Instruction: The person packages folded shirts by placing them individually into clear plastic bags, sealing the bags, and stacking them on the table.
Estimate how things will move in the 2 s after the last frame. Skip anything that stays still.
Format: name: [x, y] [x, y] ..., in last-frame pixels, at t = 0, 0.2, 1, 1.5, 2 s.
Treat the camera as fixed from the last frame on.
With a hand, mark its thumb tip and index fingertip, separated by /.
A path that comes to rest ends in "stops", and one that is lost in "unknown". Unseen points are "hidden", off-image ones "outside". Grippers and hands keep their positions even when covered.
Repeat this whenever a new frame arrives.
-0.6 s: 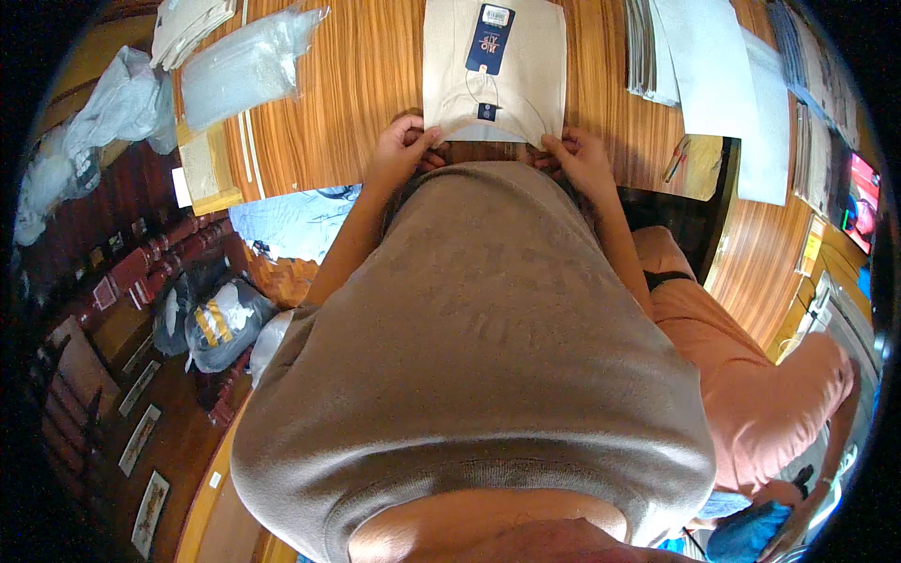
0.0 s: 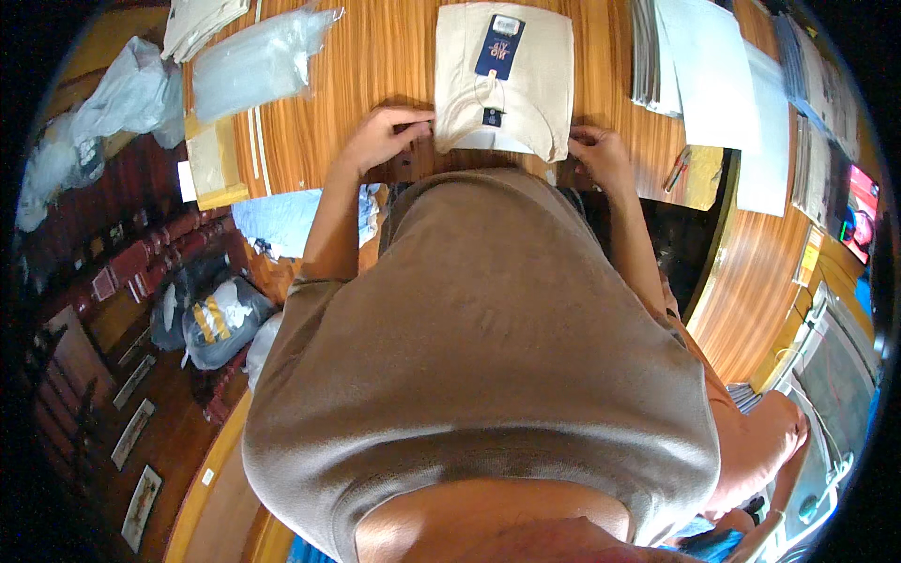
left hand: [424, 132]/[432, 116] [432, 126]/[436, 111] [429, 153]/[425, 152] [444, 157]/[439, 149] [448, 158]/[443, 147]
right hand: [563, 140]/[565, 139] [561, 141]/[561, 139] [576, 151]/[576, 151] [547, 171]/[560, 162] [557, 168]/[560, 161]

